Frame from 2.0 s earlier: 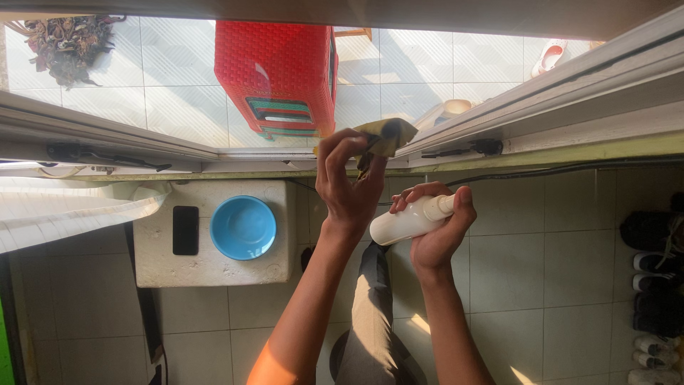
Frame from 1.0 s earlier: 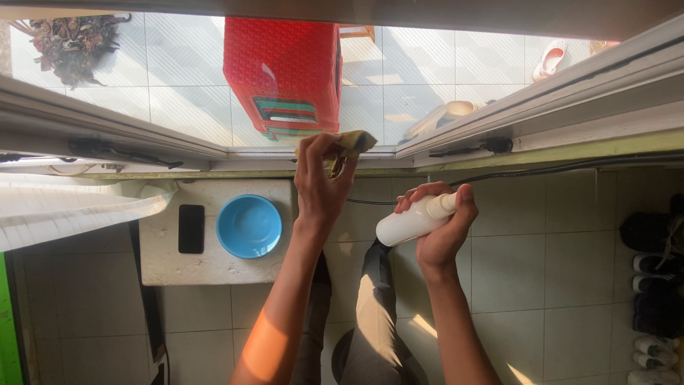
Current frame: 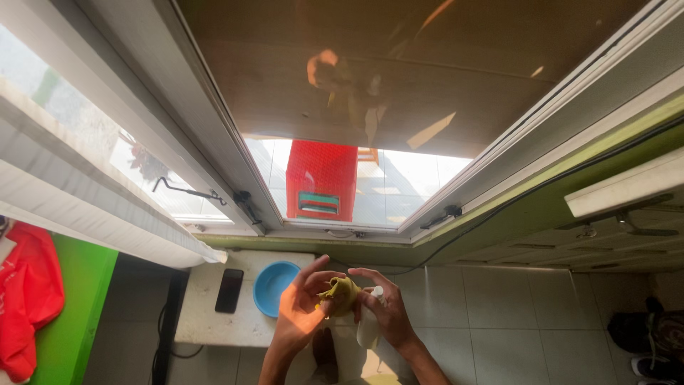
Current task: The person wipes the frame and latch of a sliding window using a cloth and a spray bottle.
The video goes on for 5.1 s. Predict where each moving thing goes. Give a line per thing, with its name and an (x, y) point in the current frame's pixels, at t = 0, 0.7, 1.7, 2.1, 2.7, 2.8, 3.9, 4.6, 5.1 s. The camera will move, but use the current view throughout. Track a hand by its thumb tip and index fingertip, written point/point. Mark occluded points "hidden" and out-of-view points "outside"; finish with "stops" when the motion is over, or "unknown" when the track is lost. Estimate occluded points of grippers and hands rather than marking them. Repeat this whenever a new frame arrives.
yellow cleaning cloth: (340, 296) (344, 300) (344, 300) (346, 311) (390, 309) (399, 309) (441, 321) (448, 317) (453, 338)
white spray bottle: (370, 321) (360, 341) (365, 343) (372, 331) (413, 323) (422, 326) (470, 335) (476, 339) (480, 344)
left hand: (330, 302)/(325, 259) (342, 316)/(341, 289) (331, 305)/(334, 294) (344, 311)/(349, 300) (378, 322)/(380, 315) (393, 322)/(392, 315) (443, 337)/(443, 321) (447, 342)/(451, 326) (447, 348)/(445, 335)
right hand: (360, 295)/(349, 273) (357, 305)/(350, 309) (361, 314)/(351, 304) (363, 315)/(367, 273) (404, 312)/(400, 304) (414, 315)/(408, 308) (447, 324)/(447, 319) (451, 325)/(460, 324) (458, 339)/(448, 327)

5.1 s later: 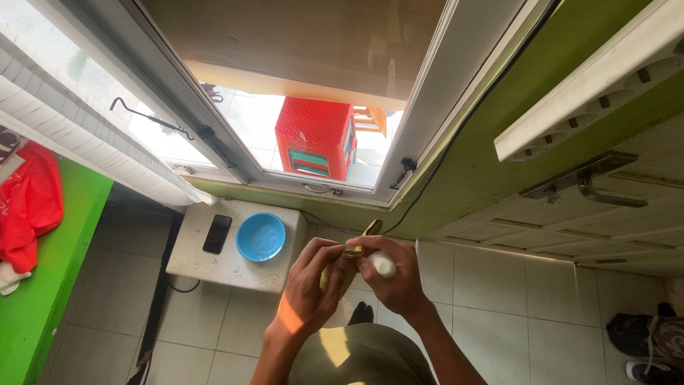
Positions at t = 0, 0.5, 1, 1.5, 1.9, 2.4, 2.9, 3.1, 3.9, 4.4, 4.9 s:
yellow cleaning cloth: (354, 255) (369, 255) (380, 255) (345, 244) (279, 259) (259, 258) (275, 225) (288, 205) (286, 185) (276, 157) (293, 115)
white spray bottle: (381, 265) (403, 261) (407, 255) (372, 248) (309, 272) (285, 265) (298, 229) (311, 211) (324, 180) (322, 157) (346, 158)
left hand: (344, 261)/(344, 249) (382, 281)/(362, 250) (383, 257)/(378, 255) (341, 238)/(340, 230) (276, 243)/(280, 236) (265, 264)/(262, 237) (279, 217)/(280, 203) (288, 197)/(287, 184) (283, 177)/(285, 171) (277, 148)/(272, 148) (297, 107)/(293, 110)
right hand: (361, 258)/(352, 246) (385, 254)/(385, 256) (402, 234)/(395, 230) (355, 235)/(350, 222) (297, 255)/(289, 257) (277, 250)/(268, 254) (289, 210)/(283, 217) (300, 192)/(298, 200) (316, 175)/(326, 166) (325, 144)/(324, 143) (351, 142)/(350, 142)

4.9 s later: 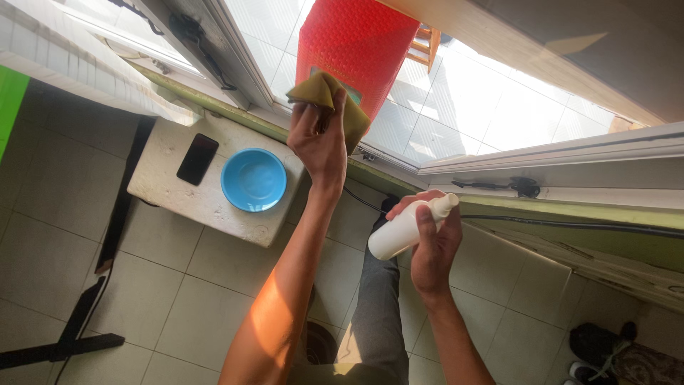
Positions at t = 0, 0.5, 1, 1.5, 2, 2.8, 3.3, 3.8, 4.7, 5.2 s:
yellow cleaning cloth: (330, 105) (400, 132) (407, 145) (430, 131) (417, 157) (315, 146) (305, 148) (362, 147) (379, 147) (369, 148)
white spray bottle: (407, 229) (417, 241) (415, 264) (412, 273) (411, 243) (384, 204) (374, 206) (398, 216) (409, 229) (411, 229)
left hand: (341, 95)/(333, 93) (418, 135)/(407, 130) (407, 151)/(412, 149) (431, 141)/(436, 127) (412, 166)/(424, 157) (323, 143)/(319, 138) (315, 144)/(308, 140) (372, 147)/(360, 140) (377, 161)/(379, 154) (367, 155)/(366, 147)
right hand: (424, 208)/(418, 198) (425, 225)/(424, 217) (423, 250)/(425, 243) (418, 262)/(419, 256) (420, 239)/(418, 219) (429, 187)/(388, 195) (411, 189)/(373, 204) (443, 204)/(397, 213) (458, 221)/(409, 224) (460, 218)/(411, 222)

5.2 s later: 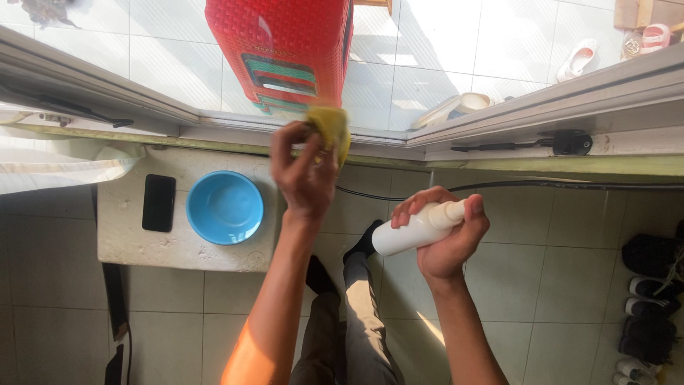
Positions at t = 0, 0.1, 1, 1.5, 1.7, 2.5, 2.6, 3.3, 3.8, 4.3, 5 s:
yellow cleaning cloth: (329, 132) (299, 128) (400, 134) (304, 125) (261, 122) (401, 139) (388, 140) (190, 142) (183, 185) (214, 127) (196, 121)
white spray bottle: (417, 228) (409, 225) (418, 227) (420, 226) (422, 227) (423, 228) (422, 230) (346, 224) (263, 211) (273, 214) (294, 215)
left hand: (331, 141)/(324, 132) (307, 128)/(293, 130) (390, 153)/(418, 133) (313, 127)/(303, 121) (281, 108)/(265, 104) (399, 153)/(414, 142) (381, 148)/(393, 139) (198, 130)/(183, 130) (192, 174)/(175, 176) (231, 132)/(219, 126) (193, 108)/(183, 105)
right hand: (481, 196)/(414, 216) (473, 192)/(406, 214) (485, 194)/(417, 213) (485, 193)/(419, 213) (485, 195)/(418, 215) (487, 196)/(423, 215) (489, 197)/(423, 218) (389, 186)/(343, 212) (274, 164)/(259, 197) (316, 161)/(273, 199) (331, 164)/(293, 200)

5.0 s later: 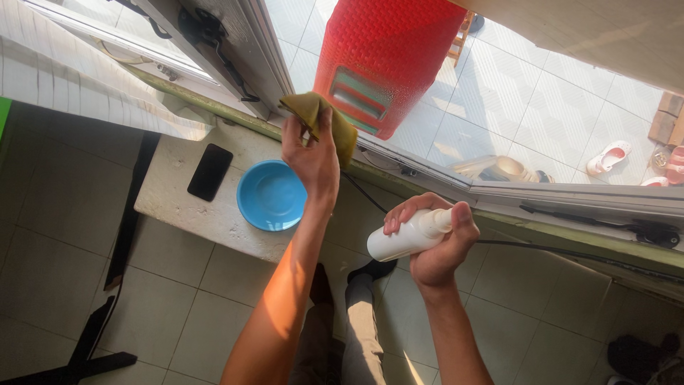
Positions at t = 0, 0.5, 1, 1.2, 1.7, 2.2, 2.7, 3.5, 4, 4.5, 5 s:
yellow cleaning cloth: (322, 124) (378, 141) (308, 114) (355, 124) (369, 108) (305, 74) (418, 121) (367, 112) (482, 145) (425, 112) (420, 121)
white spray bottle: (408, 235) (413, 238) (420, 240) (422, 241) (423, 238) (425, 243) (448, 242) (461, 254) (489, 271) (488, 270) (472, 267)
left hand: (327, 114)/(316, 107) (379, 141)/(374, 135) (314, 102)/(302, 96) (364, 119)/(352, 120) (371, 123)/(370, 123) (322, 63)/(305, 67) (417, 136)/(420, 132) (380, 99)/(367, 91) (472, 161)/(485, 154) (427, 127)/(429, 127) (422, 136)/(427, 132)
right hand: (466, 205)/(405, 222) (473, 206)/(411, 225) (480, 209)/(416, 227) (484, 209)/(418, 228) (490, 207)/(418, 226) (494, 208)/(422, 229) (526, 213)/(444, 227) (541, 223)/(457, 238) (573, 249)/(482, 255) (575, 249)/(482, 255) (557, 241)/(467, 251)

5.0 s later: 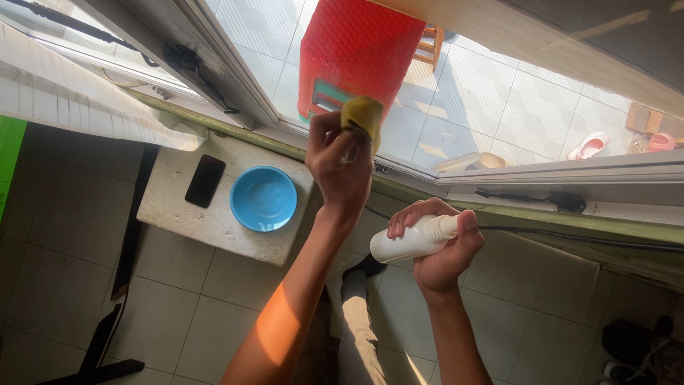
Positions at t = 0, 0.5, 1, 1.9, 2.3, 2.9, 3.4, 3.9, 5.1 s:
yellow cleaning cloth: (362, 121) (308, 99) (282, 120) (295, 110) (379, 127) (341, 135) (206, 90) (255, 114) (227, 111)
white spray bottle: (411, 238) (388, 226) (359, 230) (388, 287) (434, 312) (475, 329) (423, 303) (324, 291) (327, 263)
left hand: (367, 133)/(368, 130) (313, 97)/(305, 97) (285, 104)/(275, 101) (311, 106)/(299, 104) (381, 137)/(378, 132) (347, 120)/(333, 114) (196, 50)/(170, 32) (255, 97)/(243, 86) (212, 81)/(210, 70)
right hand: (473, 211)/(409, 227) (447, 191)/(387, 213) (412, 192)/(361, 216) (456, 246)/(388, 264) (513, 275)/(433, 288) (547, 279)/(458, 294) (491, 247)/(407, 269) (390, 245)/(318, 256) (390, 209)/(320, 228)

